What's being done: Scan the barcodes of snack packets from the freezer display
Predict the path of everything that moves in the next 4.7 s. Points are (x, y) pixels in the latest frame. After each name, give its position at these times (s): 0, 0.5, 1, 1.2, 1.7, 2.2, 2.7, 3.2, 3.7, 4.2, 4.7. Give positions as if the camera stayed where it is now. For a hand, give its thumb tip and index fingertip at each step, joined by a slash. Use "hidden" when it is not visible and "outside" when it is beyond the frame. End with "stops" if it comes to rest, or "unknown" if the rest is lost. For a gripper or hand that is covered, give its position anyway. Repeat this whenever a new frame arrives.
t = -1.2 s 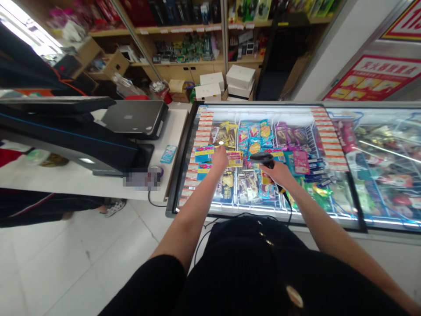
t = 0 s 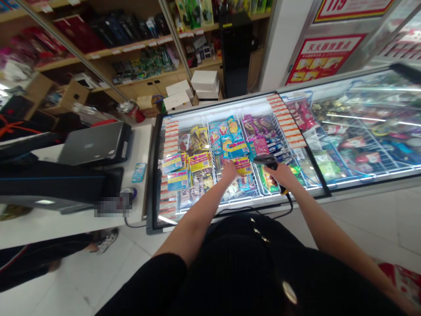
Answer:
black handheld barcode scanner: (268, 162) (269, 161) (266, 161) (265, 161) (255, 162) (232, 160) (223, 157) (229, 157) (258, 158) (269, 161) (267, 160)
yellow and pink snack packet: (242, 165) (241, 164) (237, 155) (237, 155) (230, 159) (215, 160) (198, 162) (201, 162) (197, 161) stops
left hand: (246, 178)/(233, 162) (241, 168)/(236, 164) (235, 159)/(231, 157) (233, 159)/(230, 157) (227, 159)/(224, 157) unknown
right hand: (263, 169)/(268, 172) (265, 169)/(269, 173) (262, 169)/(266, 173) (261, 169)/(266, 174) (252, 169)/(257, 175) (230, 167)/(236, 172) (221, 165)/(226, 168) (227, 163)/(232, 168) (253, 165)/(259, 172) (265, 168)/(268, 172) (262, 167)/(267, 171)

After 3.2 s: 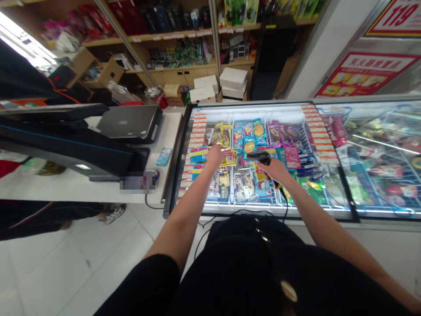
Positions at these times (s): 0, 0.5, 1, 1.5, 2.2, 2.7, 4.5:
black handheld barcode scanner: (261, 158) (292, 165) (302, 170) (300, 169) (293, 167) (275, 164) (294, 161)
yellow and pink snack packet: (262, 174) (262, 174) (263, 170) (263, 169) (259, 161) (241, 157) (221, 154)
left hand: (222, 152)/(223, 149) (258, 168)/(254, 164) (264, 181)/(256, 164) (261, 171)/(260, 169) (256, 163)/(256, 160) (237, 156)/(236, 151) (261, 153)/(255, 145)
right hand: (257, 164)/(263, 170) (285, 171)/(291, 180) (296, 177)/(299, 182) (293, 175)/(298, 180) (288, 176)/(293, 181) (271, 171)/(275, 174) (287, 168)/(292, 172)

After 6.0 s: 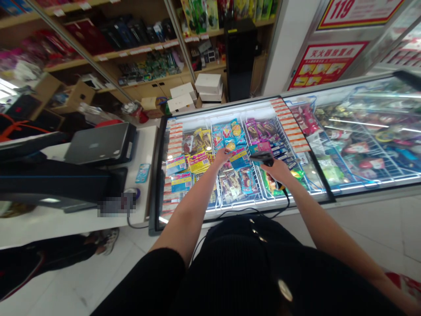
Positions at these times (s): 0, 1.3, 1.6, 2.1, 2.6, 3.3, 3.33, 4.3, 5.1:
black handheld barcode scanner: (265, 159) (231, 158) (233, 158) (248, 157) (264, 160) (266, 161) (266, 161) (259, 159) (232, 157)
blue and yellow snack packet: (239, 160) (193, 165) (195, 163) (197, 162) (197, 162) (197, 162) (197, 162) (197, 162) hidden
blue and yellow snack packet: hidden hidden hidden (235, 158) (240, 158) (242, 158) (242, 158) (236, 158) (193, 163)
left hand: (234, 153)/(231, 152) (192, 156)/(192, 155) (192, 158)/(190, 154) (204, 147)/(205, 144) (237, 166)/(231, 156) (236, 160)/(234, 155) (236, 159)/(234, 155) (230, 153)/(227, 151) (191, 156)/(188, 154)
right hand: (259, 166)/(265, 170) (229, 166)/(234, 168) (231, 165)/(235, 167) (245, 165)/(250, 170) (259, 168)/(264, 172) (262, 168)/(267, 172) (262, 168)/(266, 172) (256, 167)/(261, 172) (230, 165)/(236, 169)

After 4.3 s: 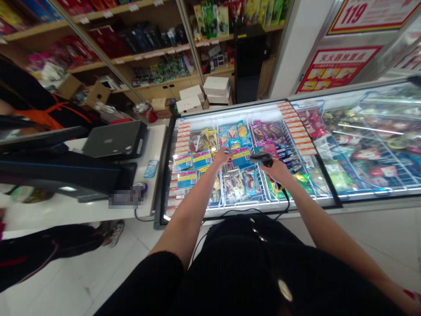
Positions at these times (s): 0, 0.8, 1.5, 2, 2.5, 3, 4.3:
black handheld barcode scanner: (264, 159) (238, 156) (251, 155) (266, 159) (269, 160) (269, 160) (245, 156)
blue and yellow snack packet: (241, 157) (199, 161) (202, 159) (202, 159) (202, 159) (202, 159) hidden
blue and yellow snack packet: hidden (239, 163) (239, 163) (245, 159) (248, 158) (246, 158) (207, 158)
left hand: (235, 153)/(232, 151) (197, 154)/(194, 152) (206, 145)/(204, 140) (239, 159)/(235, 154) (246, 169)/(237, 155) (242, 156)/(237, 155) (201, 151)/(201, 150)
right hand: (261, 167)/(265, 172) (235, 164)/(241, 168) (248, 163)/(251, 167) (264, 166)/(268, 168) (266, 166)/(270, 167) (266, 168)/(269, 170) (243, 164)/(247, 168)

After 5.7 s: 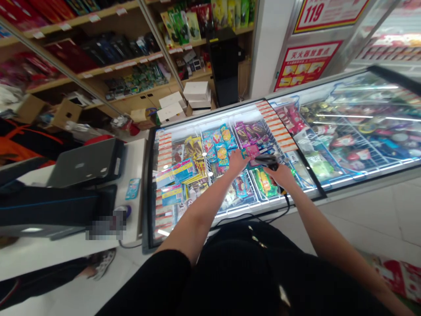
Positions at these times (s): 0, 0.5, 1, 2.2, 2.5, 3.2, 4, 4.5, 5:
black handheld barcode scanner: (268, 162) (279, 161) (278, 160) (250, 160) (249, 162) (243, 164) (243, 159) (246, 158) (263, 157)
small pink snack packet: (251, 153) (249, 150) (250, 148) (229, 162) (228, 163) (223, 166) (217, 167) stops
left hand: (249, 157)/(242, 153) (253, 157)/(243, 150) (246, 151)/(243, 152) (220, 163)/(220, 163) (219, 164)/(218, 164) (217, 169)/(216, 168) (218, 172)/(213, 169) (222, 178)/(220, 174) (239, 168)/(235, 166)
right hand: (264, 169)/(269, 174) (275, 168)/(279, 173) (273, 167)/(277, 172) (247, 170)/(252, 174) (245, 171)/(249, 175) (240, 173)/(245, 177) (241, 168)/(245, 171) (243, 167)/(249, 170) (259, 165)/(264, 169)

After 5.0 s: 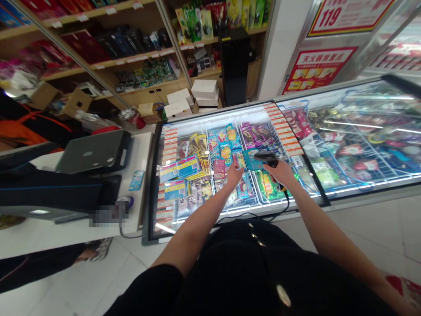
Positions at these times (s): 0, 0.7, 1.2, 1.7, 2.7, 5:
black handheld barcode scanner: (268, 159) (278, 159) (270, 162) (270, 163) (259, 160) (281, 159)
small teal snack packet: (251, 160) (255, 157) (252, 154) (252, 153) (224, 164) (219, 168)
small teal snack packet: (239, 161) (239, 161) (239, 161) (239, 161) (239, 161) (248, 158)
left hand: (243, 168)/(239, 166) (248, 160)/(246, 161) (247, 150)/(243, 152) (248, 150)/(244, 152) (223, 167)/(218, 167) (256, 164)/(248, 162)
right hand: (264, 166)/(268, 171) (274, 166)/(277, 172) (268, 171)/(271, 171) (269, 172)/(272, 171) (256, 169)/(261, 167) (276, 167)/(280, 170)

